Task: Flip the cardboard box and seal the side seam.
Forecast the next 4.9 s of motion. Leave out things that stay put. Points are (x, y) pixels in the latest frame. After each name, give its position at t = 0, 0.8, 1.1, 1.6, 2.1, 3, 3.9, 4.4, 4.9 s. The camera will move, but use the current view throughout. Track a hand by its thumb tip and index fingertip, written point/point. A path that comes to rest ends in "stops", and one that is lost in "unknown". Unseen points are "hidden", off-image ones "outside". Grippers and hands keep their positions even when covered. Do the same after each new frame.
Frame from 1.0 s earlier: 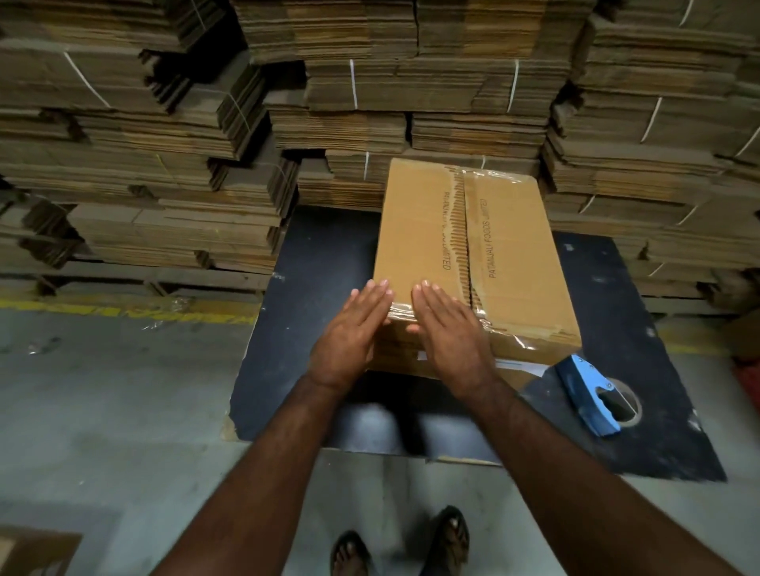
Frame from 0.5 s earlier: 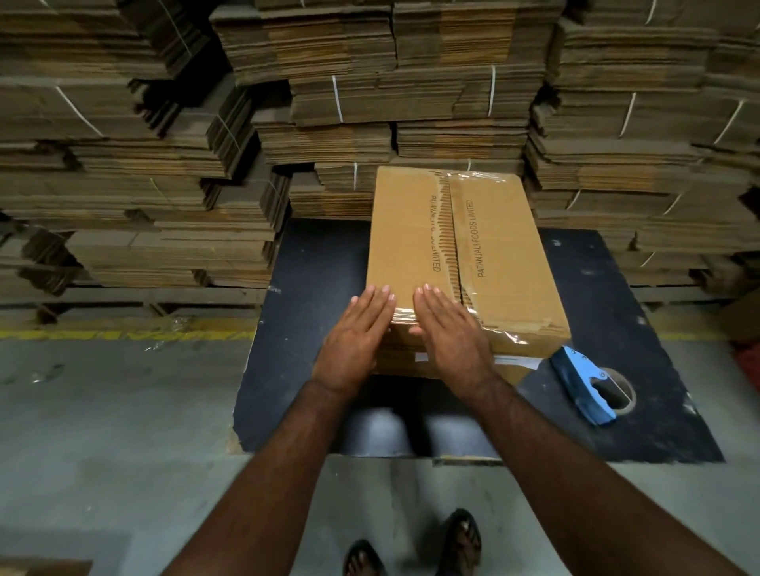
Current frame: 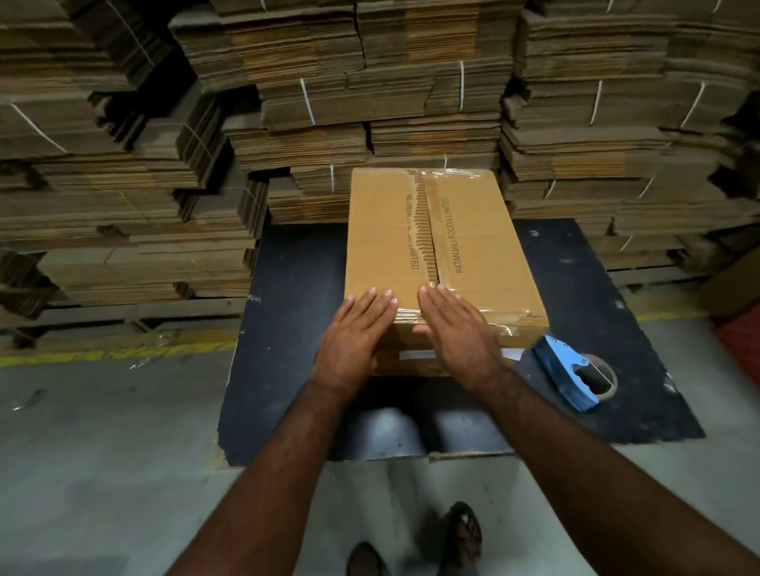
left hand: (365, 358)/(391, 303) (406, 324)/(407, 300) (416, 318)/(413, 290) (444, 316)/(436, 291) (460, 324)/(461, 298) (501, 313)/(483, 290) (506, 348)/(541, 301) (505, 342)/(545, 300) (510, 342)/(540, 301)
right hand: (418, 326)/(427, 295) (448, 321)/(448, 294) (449, 317)/(455, 290) (464, 313)/(469, 287) (488, 315)/(488, 290) (523, 312)/(519, 276) (561, 349)/(568, 299) (536, 348)/(554, 295) (489, 348)/(537, 311)

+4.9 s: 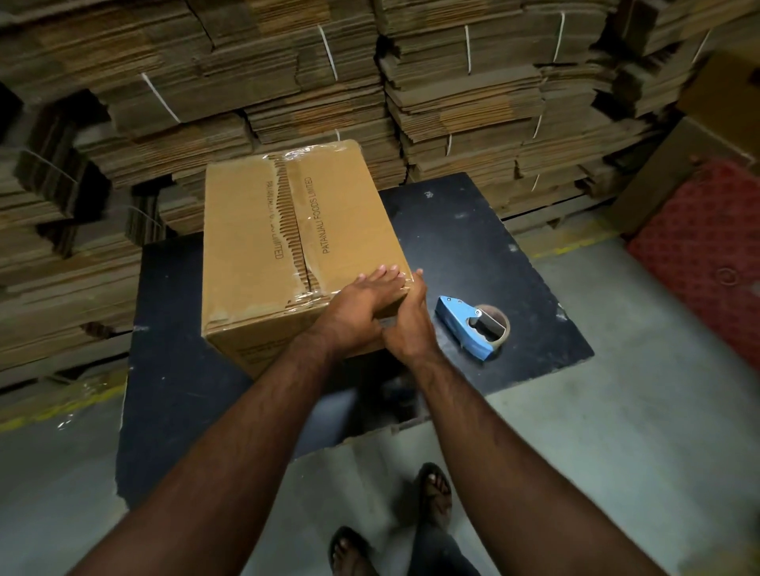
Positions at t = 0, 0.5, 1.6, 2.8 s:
taped brown cardboard box: (300, 252) (300, 252) (300, 252) (346, 270)
left hand: (379, 318)/(403, 269) (370, 318)/(387, 259) (376, 314)/(375, 259) (307, 300)/(258, 281)
right hand: (371, 326)/(414, 277) (374, 329)/(400, 296) (411, 250)/(402, 262) (415, 265)/(432, 235)

